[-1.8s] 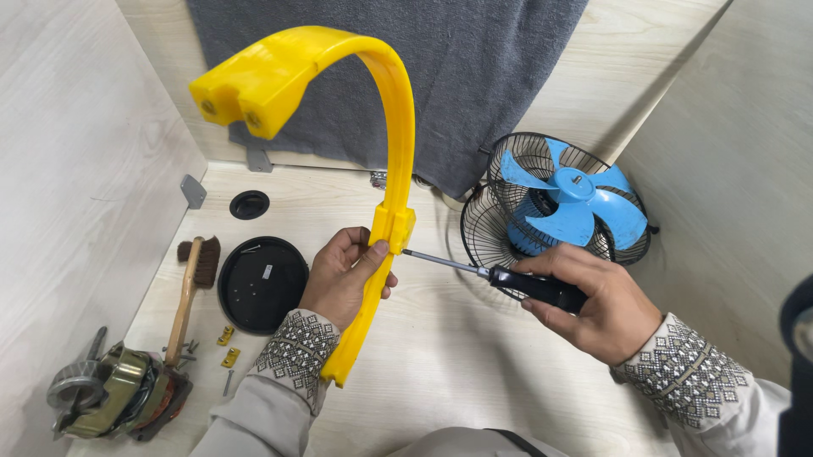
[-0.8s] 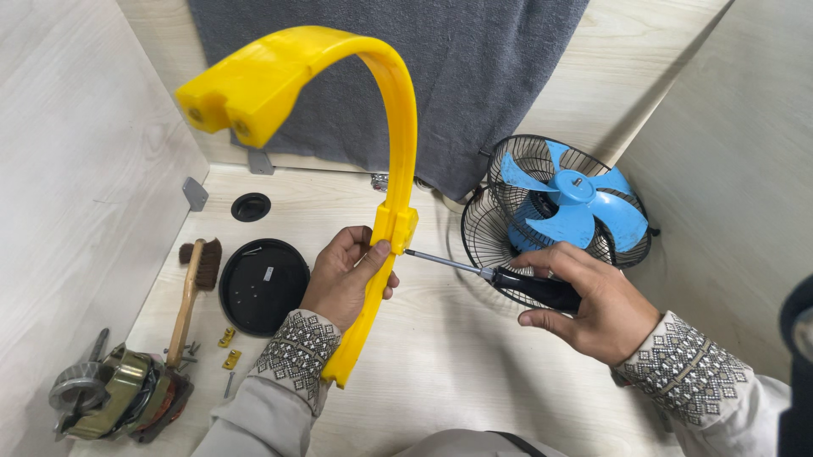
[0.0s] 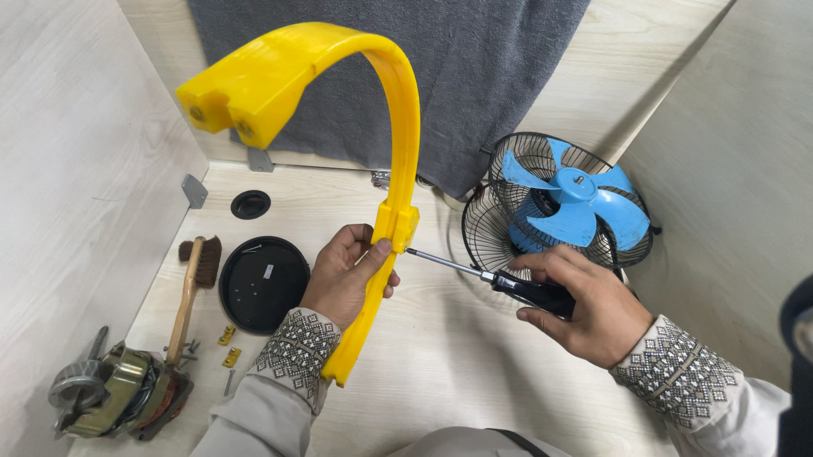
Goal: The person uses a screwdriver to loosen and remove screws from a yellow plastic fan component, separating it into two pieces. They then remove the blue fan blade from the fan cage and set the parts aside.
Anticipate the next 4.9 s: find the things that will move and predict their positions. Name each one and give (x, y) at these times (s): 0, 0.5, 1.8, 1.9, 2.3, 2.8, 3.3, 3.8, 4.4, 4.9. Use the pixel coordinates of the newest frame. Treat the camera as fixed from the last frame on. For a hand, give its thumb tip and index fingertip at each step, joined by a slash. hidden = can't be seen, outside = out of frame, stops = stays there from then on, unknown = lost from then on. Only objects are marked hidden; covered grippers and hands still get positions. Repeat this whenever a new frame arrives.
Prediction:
yellow curved plastic fan bracket: (396, 217) (394, 217) (397, 219) (397, 219) (432, 224) (443, 224) (456, 233) (455, 239) (458, 231) (454, 226)
black-handled screwdriver: (495, 279) (493, 279) (498, 282) (506, 279) (493, 240) (488, 236) (484, 240) (482, 258) (490, 253) (495, 237)
left hand: (390, 239)/(388, 242) (388, 237)/(386, 241) (390, 239)/(388, 243) (390, 238)/(388, 242) (420, 247)/(416, 248) (433, 249)/(425, 246) (441, 259)/(432, 254) (447, 262)/(444, 266) (448, 254)/(448, 263) (447, 250)/(444, 255)
right hand: (526, 319)/(514, 263) (527, 314)/(513, 270) (533, 312)/(525, 276) (533, 309)/(532, 278) (459, 273)/(459, 274) (455, 262)/(455, 264) (458, 271)/(459, 274) (471, 286)/(481, 271) (475, 281)/(481, 272) (473, 256)/(470, 269)

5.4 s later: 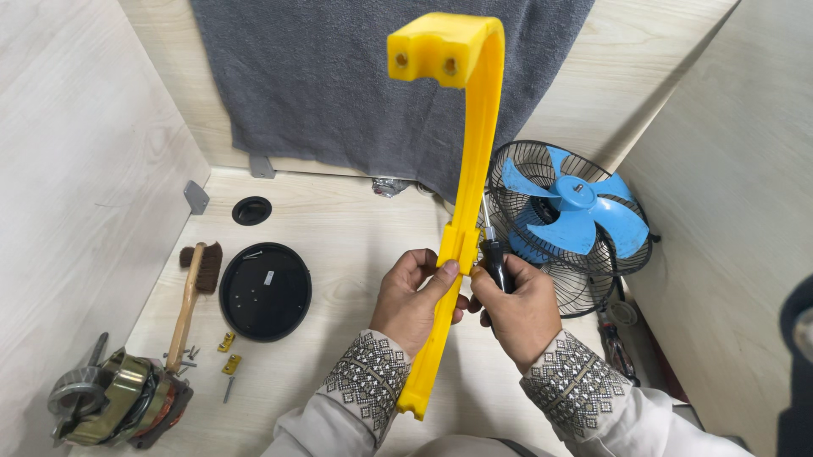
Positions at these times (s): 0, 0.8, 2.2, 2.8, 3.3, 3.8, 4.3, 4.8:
black-handled screwdriver: (492, 246) (483, 279) (487, 253) (493, 259) (510, 241) (496, 260) (478, 304) (511, 238)
left hand: (454, 263)/(448, 266) (459, 270)/(462, 276) (460, 263)/(456, 270) (458, 266)/(457, 278) (458, 262)/(452, 269) (460, 265)/(456, 274) (462, 264)/(462, 277) (457, 256)/(451, 267)
right hand: (474, 272)/(472, 275) (489, 295)/(493, 269) (484, 283)/(497, 275) (483, 288)/(489, 269) (481, 277)/(486, 271) (485, 289)/(494, 273) (485, 306)/(484, 287) (479, 273)/(493, 272)

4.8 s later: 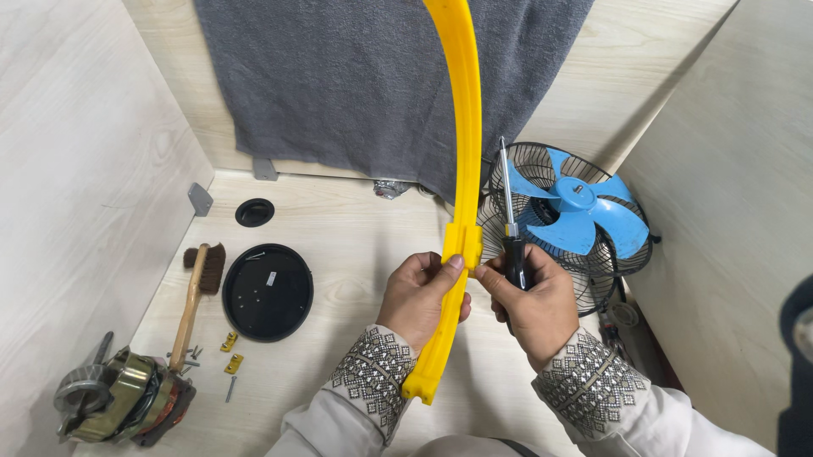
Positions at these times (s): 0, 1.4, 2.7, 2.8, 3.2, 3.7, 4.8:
yellow curved plastic fan bracket: (462, 237) (454, 267) (455, 265) (456, 265) (458, 262) stops
black-handled screwdriver: (512, 239) (471, 316) (490, 252) (490, 251) (486, 273) (498, 272) (499, 254)
left hand: (458, 256)/(452, 267) (448, 282)/(463, 294) (454, 279)/(461, 281) (454, 281)/(460, 281) (453, 278)/(464, 282) (447, 273)/(459, 278) (453, 277)/(454, 273)
right hand: (480, 273)/(494, 272) (472, 319)/(477, 295) (473, 293)/(482, 283) (472, 295)/(483, 284) (478, 302)/(489, 289) (478, 305)/(483, 287) (470, 289)/(487, 286)

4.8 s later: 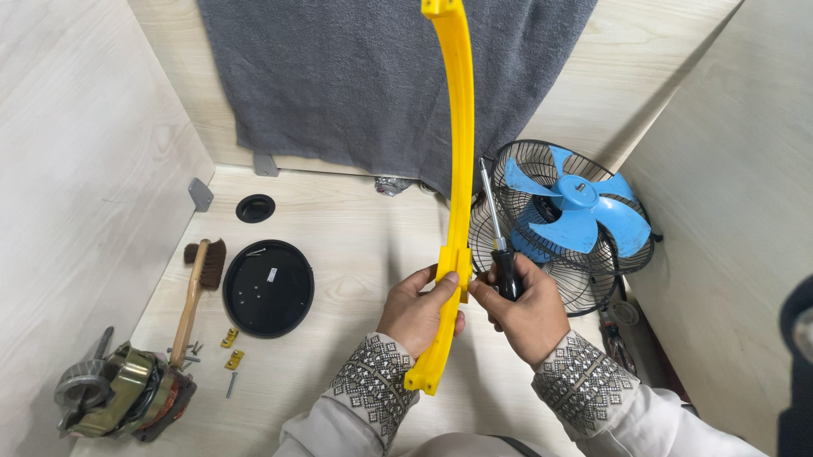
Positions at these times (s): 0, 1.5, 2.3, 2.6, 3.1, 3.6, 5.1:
yellow curved plastic fan bracket: (455, 258) (458, 253) (456, 250) (454, 248) (455, 246) (454, 243) (460, 238)
black-handled screwdriver: (502, 253) (505, 244) (507, 244) (508, 246) (508, 240) (512, 242) (514, 238)
left hand: (454, 275)/(456, 271) (457, 275)/(447, 259) (457, 268)/(450, 257) (455, 267)/(448, 256) (456, 266)/(453, 254) (456, 263)/(453, 251) (461, 257)/(455, 243)
right hand: (472, 287)/(490, 285) (471, 286)/(490, 277) (471, 284)/(491, 277) (471, 287)/(489, 275) (470, 280)/(490, 269) stops

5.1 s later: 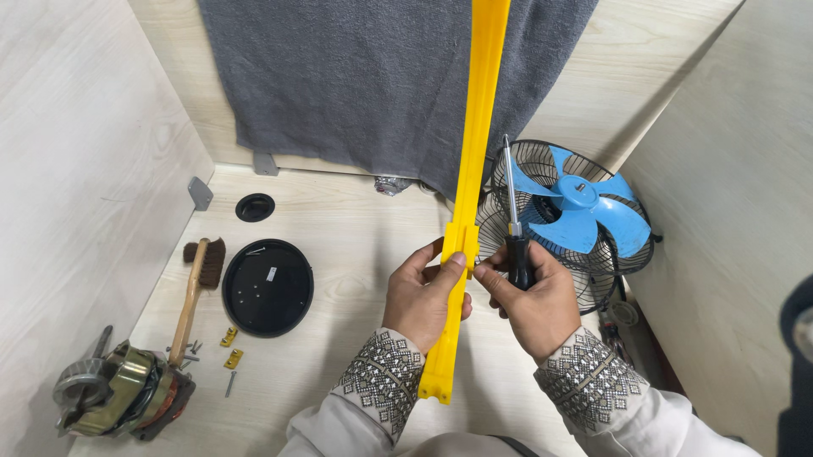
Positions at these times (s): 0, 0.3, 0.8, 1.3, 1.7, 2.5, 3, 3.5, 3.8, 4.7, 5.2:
yellow curved plastic fan bracket: (461, 237) (463, 237) (466, 240) (459, 242) (457, 242) (458, 246) (459, 246) (456, 245) (457, 247) (455, 259) (451, 264)
black-handled screwdriver: (516, 237) (515, 237) (516, 237) (510, 236) (509, 238) (505, 239) (507, 238) (500, 246) (501, 246) (500, 255) (494, 258)
left hand: (462, 256)/(457, 242) (464, 258)/(460, 244) (467, 258)/(458, 243) (460, 262)/(450, 254) (458, 262)/(447, 255) (458, 266)/(447, 258) (458, 267)/(447, 258) (457, 266)/(447, 259) (457, 266)/(446, 258) (457, 279)/(440, 270) (456, 279)/(452, 263)
right hand: (479, 274)/(494, 266) (477, 278)/(492, 263) (477, 276)/(494, 263) (474, 278)/(489, 267) (475, 275)/(488, 270) (473, 281)/(487, 267) (471, 285)/(489, 269) (474, 282)/(482, 278) (477, 276)/(481, 275) (476, 296)/(484, 283) (474, 294)/(475, 284)

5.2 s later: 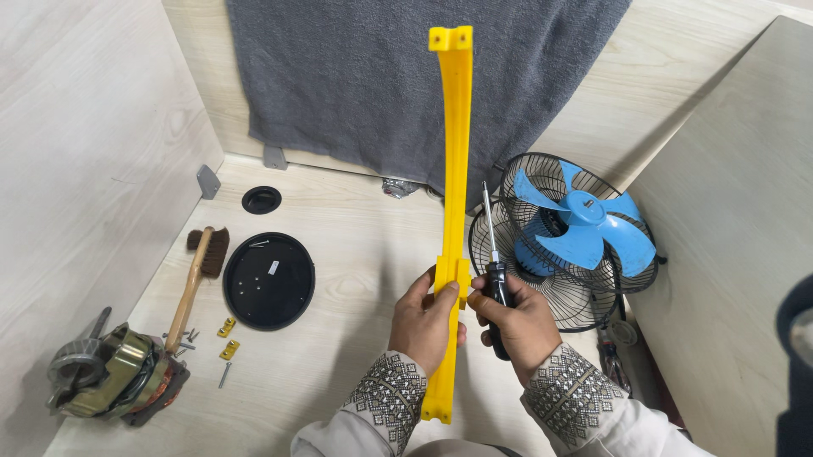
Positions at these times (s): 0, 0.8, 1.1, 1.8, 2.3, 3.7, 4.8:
yellow curved plastic fan bracket: (452, 268) (428, 270) (378, 272) (326, 293) (328, 308) (336, 317) (312, 316)
black-handled screwdriver: (495, 265) (498, 272) (488, 279) (482, 289) (474, 299) (408, 301) (400, 314)
long silver screw: hidden (457, 300) (449, 311) (441, 323) (437, 339) (263, 307) hidden
left hand: (456, 284)/(453, 267) (447, 289)/(428, 268) (396, 291)/(367, 269) (344, 316)/(303, 288) (341, 335)/(300, 302) (258, 309)/(263, 323) (321, 339)/(316, 302)
right hand: (473, 300)/(475, 290) (469, 303)/(474, 296) (462, 312)/(466, 307) (454, 325)/(458, 317) (451, 339)/(456, 332) (389, 337)/(392, 332) (379, 351)/(386, 336)

